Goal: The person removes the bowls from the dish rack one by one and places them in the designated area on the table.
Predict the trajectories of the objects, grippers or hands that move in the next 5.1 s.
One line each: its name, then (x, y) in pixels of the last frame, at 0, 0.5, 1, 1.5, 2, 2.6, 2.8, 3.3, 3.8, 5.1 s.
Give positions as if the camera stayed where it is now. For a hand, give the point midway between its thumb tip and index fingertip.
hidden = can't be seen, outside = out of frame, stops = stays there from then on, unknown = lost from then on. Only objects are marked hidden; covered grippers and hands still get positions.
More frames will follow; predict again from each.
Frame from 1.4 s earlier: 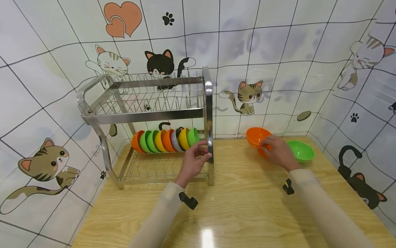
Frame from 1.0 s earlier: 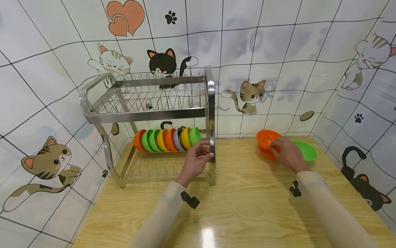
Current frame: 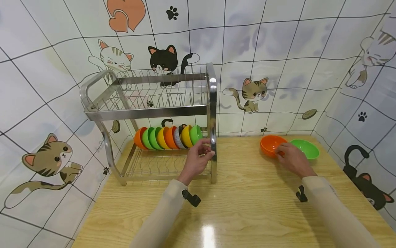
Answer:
left hand: (216, 148) (216, 149) (216, 149) (216, 150) (216, 149) (207, 143) (200, 139) (181, 130) (162, 127) (140, 132)
right hand: (279, 155) (277, 155) (274, 152) (265, 147) (250, 145) (231, 143) (225, 142) (216, 141) stops

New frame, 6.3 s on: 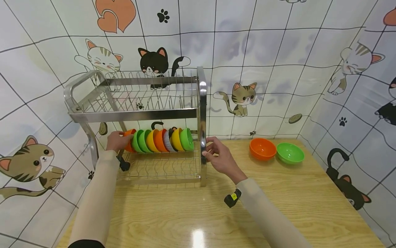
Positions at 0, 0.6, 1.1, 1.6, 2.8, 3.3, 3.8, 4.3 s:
orange plastic bowl: (129, 141) (126, 137) (122, 133) (123, 130) (136, 133) (142, 139) (153, 147) (165, 155)
left hand: (129, 134) (126, 131) (120, 126) (122, 120) (131, 125) (137, 133) (147, 141) (157, 148)

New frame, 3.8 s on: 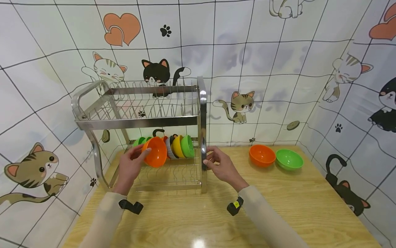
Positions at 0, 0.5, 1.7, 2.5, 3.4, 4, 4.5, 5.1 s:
orange plastic bowl: (155, 152) (166, 160) (194, 177) (209, 180) (214, 174) (231, 155) (244, 146) (261, 140)
left hand: (149, 147) (159, 154) (186, 169) (203, 172) (201, 168) (198, 161) (203, 154) (206, 151)
right hand: (206, 157) (206, 157) (223, 175) (222, 200) (227, 193) (242, 174) (253, 162) (267, 152)

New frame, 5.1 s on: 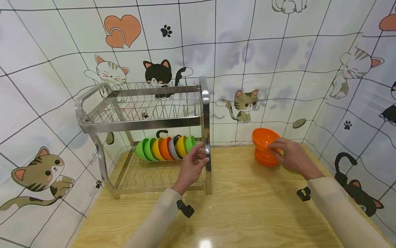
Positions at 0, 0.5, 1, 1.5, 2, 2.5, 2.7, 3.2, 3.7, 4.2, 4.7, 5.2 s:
orange plastic bowl: (265, 139) (267, 142) (267, 148) (266, 151) stops
left hand: (209, 151) (210, 152) (210, 153) (210, 152) (210, 153) (210, 153) (210, 153) (210, 153) (209, 154) (210, 154) (201, 151) (184, 143)
right hand: (272, 151) (273, 151) (273, 157) (272, 161) (272, 162) (272, 162) (271, 161) (270, 158) (265, 152) (255, 146) (239, 148) (226, 150)

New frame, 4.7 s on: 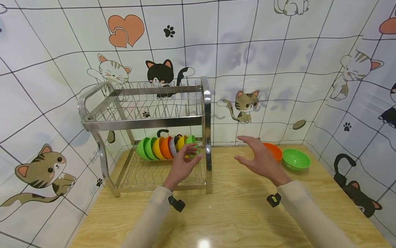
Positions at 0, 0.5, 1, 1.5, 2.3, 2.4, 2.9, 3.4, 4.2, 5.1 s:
left hand: (202, 150) (185, 143) (170, 137) (156, 133) (145, 134) (146, 136) (144, 142) (144, 144) (143, 143) (137, 138)
right hand: (239, 148) (227, 150) (217, 150) (211, 150) (210, 152) (210, 152) stops

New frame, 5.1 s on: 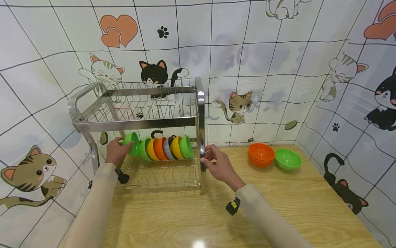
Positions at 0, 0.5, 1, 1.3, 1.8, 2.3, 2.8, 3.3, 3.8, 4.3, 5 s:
green plastic bowl: (131, 143) (128, 142) (131, 141) (137, 140) (146, 140) (156, 143) (162, 148) (169, 154) (178, 160) (186, 164) (198, 172)
left hand: (130, 139) (126, 139) (130, 137) (133, 135) (141, 135) (148, 140) (153, 145) (159, 152) (166, 159) (173, 162) (189, 168)
right hand: (204, 155) (204, 156) (204, 157) (204, 157) (204, 157) (204, 157) (205, 157) (205, 158) (206, 160) (218, 164) (218, 183)

